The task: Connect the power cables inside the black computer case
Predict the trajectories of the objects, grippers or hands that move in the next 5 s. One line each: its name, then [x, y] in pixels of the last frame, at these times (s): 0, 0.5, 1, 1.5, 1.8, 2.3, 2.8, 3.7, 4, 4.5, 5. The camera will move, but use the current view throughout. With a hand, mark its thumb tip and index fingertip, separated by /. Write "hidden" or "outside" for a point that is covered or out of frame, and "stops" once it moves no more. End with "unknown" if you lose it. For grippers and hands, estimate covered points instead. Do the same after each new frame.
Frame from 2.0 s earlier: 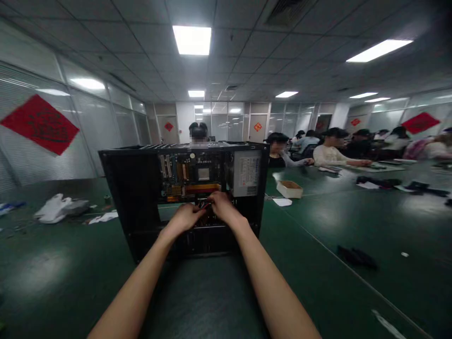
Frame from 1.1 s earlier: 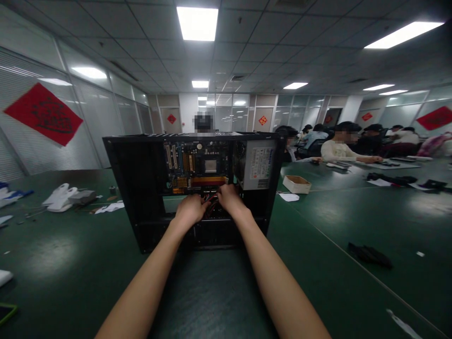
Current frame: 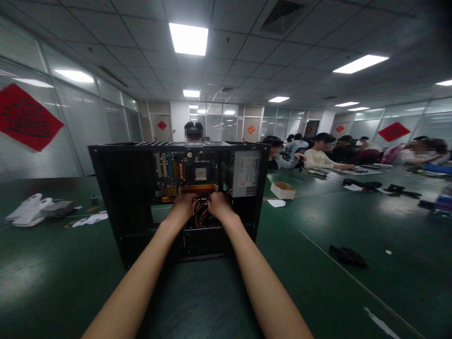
black computer case: [184, 202] [184, 202] [184, 202] [184, 202] [184, 202] [179, 203] [180, 206] [175, 210] [175, 208] stops
left hand: [197, 202]/[200, 200] [197, 201]/[198, 206] [196, 201]/[198, 204] [196, 204]/[202, 204] [195, 206]/[198, 205] [200, 230]/[186, 231] [196, 232]/[186, 230] [196, 235]/[184, 235] [196, 237]/[184, 236] [196, 241]/[185, 236] [195, 246]/[181, 242]
right hand: [209, 203]/[209, 204] [209, 202]/[210, 203] [209, 202]/[210, 203] [204, 217]/[204, 217] [202, 207]/[203, 211] [210, 232]/[225, 228] [209, 230]/[223, 227] [210, 233]/[225, 230] [211, 235]/[226, 232] [212, 237]/[226, 234] [214, 243]/[226, 239]

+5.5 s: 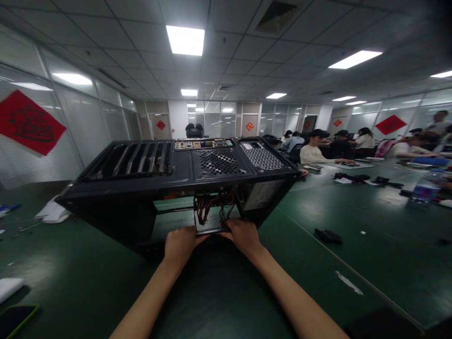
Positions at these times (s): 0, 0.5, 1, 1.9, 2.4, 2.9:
black computer case: [191, 194] [186, 194] [187, 194] [192, 200] [191, 199] [177, 198]
left hand: [205, 234]/[191, 236] [204, 237]/[190, 239] [203, 238]/[191, 238] [205, 225]/[193, 226] [205, 221]/[192, 224] [188, 208]/[185, 218]
right hand: [219, 230]/[229, 228] [220, 233]/[230, 230] [222, 234]/[232, 229] [222, 223]/[231, 219] [225, 221]/[234, 216] [224, 216]/[229, 215]

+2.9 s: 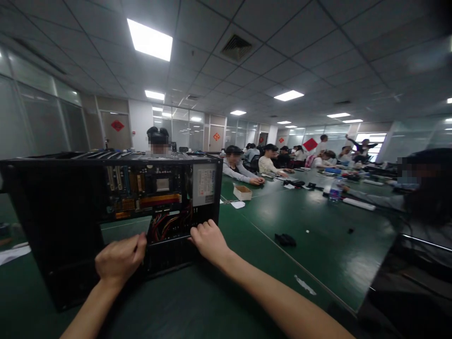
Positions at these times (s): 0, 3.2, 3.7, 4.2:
black computer case: [124, 224] hidden [114, 228] [112, 216]

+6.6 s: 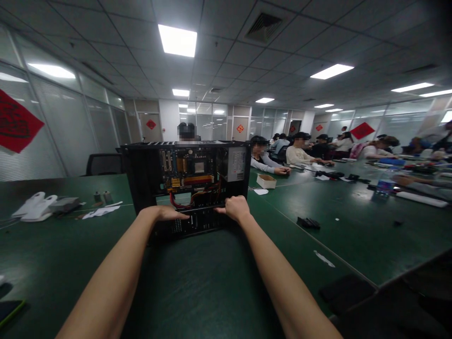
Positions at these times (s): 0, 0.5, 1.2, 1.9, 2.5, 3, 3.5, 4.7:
right hand: [214, 207]/[229, 206] [214, 207]/[230, 206] [214, 209]/[230, 206] [214, 209]/[230, 208] [215, 209]/[229, 206] [214, 204]/[226, 202] [212, 202]/[224, 199] [214, 215]/[229, 215]

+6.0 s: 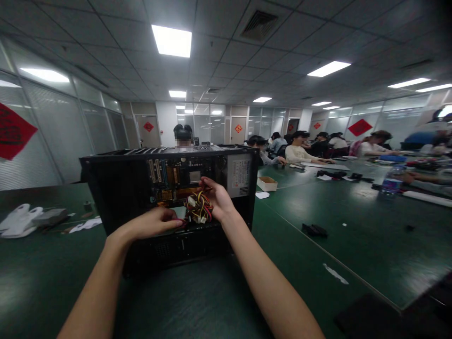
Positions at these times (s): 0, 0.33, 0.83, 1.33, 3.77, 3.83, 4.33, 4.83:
multicolored power cable bundle: [196, 206] [187, 202] [184, 195] [182, 194] [195, 202] [196, 202] [200, 209] [200, 190]
left hand: [184, 221]/[178, 226] [170, 203]/[171, 199] [163, 191]/[164, 184] [166, 187]/[165, 181] [187, 204]/[193, 202] [192, 206]/[197, 202] [205, 222]/[210, 211] [200, 217]/[203, 182]
right hand: [203, 181]/[203, 179] [198, 187]/[198, 190] [194, 195]/[191, 196] [189, 226]/[186, 210] unknown

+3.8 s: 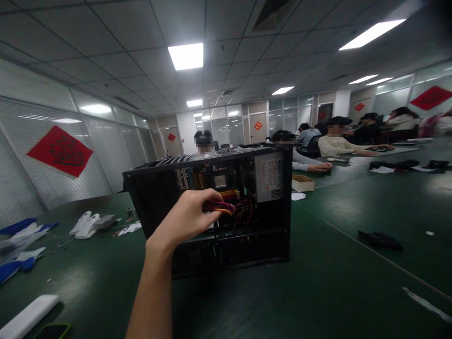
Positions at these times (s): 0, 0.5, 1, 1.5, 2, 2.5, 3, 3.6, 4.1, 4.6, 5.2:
multicolored power cable bundle: [226, 208] [232, 217] [230, 196] [237, 195] [236, 200] [226, 208] [228, 206] [227, 200] [233, 199] [231, 198] [238, 193]
left hand: [222, 213]/[226, 208] [238, 230]/[243, 218] [233, 226]/[232, 187] [231, 220]/[228, 179] [228, 215]/[226, 182] [222, 221]/[222, 190] [225, 227]/[224, 190] [228, 221]/[224, 187] [235, 216]/[227, 182] [233, 217]/[227, 185] [223, 192]/[223, 179]

